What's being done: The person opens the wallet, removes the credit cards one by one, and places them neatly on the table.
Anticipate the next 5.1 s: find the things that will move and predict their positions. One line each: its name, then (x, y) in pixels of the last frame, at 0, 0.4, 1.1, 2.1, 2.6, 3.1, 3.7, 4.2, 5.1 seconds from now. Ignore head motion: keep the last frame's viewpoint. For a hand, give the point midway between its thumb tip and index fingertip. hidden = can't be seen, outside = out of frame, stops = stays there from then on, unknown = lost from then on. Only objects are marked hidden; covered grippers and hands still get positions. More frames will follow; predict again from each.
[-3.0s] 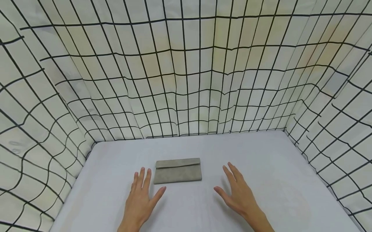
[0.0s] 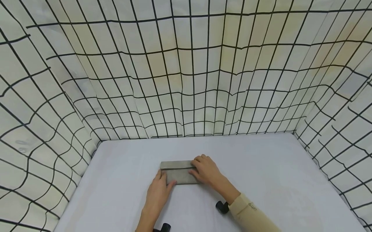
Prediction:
right hand: (183, 167) (183, 166) (181, 165) (181, 163) (181, 163) (182, 160) (183, 156) (184, 153) (190, 154)

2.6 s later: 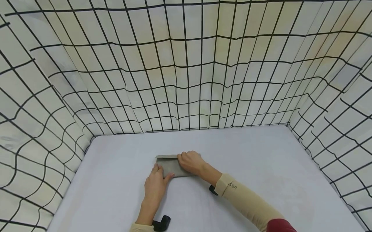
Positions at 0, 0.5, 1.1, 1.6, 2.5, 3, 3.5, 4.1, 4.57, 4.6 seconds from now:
left hand: (161, 169) (161, 170) (160, 170) (160, 170) (160, 171) (160, 170) (161, 170) (159, 170) (151, 163) (150, 163)
right hand: (176, 158) (177, 154) (179, 151) (180, 148) (185, 148) (188, 149) stops

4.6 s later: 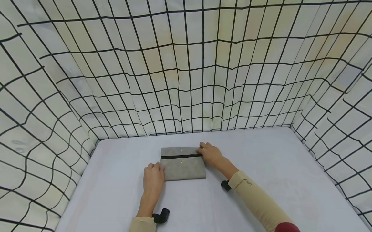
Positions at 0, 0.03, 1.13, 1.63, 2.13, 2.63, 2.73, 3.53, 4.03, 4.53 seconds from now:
gray wallet: (183, 164) (183, 164) (183, 165) (183, 165) (183, 166) (184, 165) (183, 165) (183, 170) (183, 174) (182, 175)
left hand: (155, 165) (154, 165) (153, 163) (151, 163) (152, 165) (152, 172) (152, 174) (154, 187) (154, 191) (155, 194)

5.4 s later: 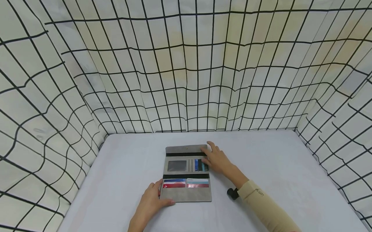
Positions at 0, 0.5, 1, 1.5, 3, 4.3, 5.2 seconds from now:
right hand: (194, 153) (195, 156) (197, 163) (199, 172) (195, 184) (196, 182) (196, 178)

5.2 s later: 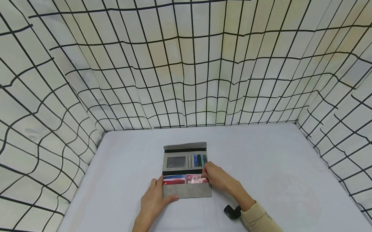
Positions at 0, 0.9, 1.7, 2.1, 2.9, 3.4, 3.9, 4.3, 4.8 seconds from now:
red VIP card: (197, 179) (197, 179) (197, 177) (197, 175) (202, 168) (206, 165) (211, 162) (214, 159) (218, 155)
right hand: (196, 174) (196, 176) (195, 173) (195, 171) (200, 165) (204, 162) (209, 160) (212, 158) (216, 154)

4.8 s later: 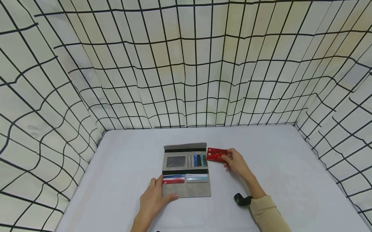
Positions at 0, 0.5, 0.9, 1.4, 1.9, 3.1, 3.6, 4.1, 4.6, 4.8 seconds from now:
red VIP card: (217, 155) (218, 153) (218, 152) (218, 148) (218, 146) stops
right hand: (216, 155) (217, 151) (216, 150) (216, 146) (217, 144) (217, 144) (218, 144) (216, 147) (213, 150) (211, 151)

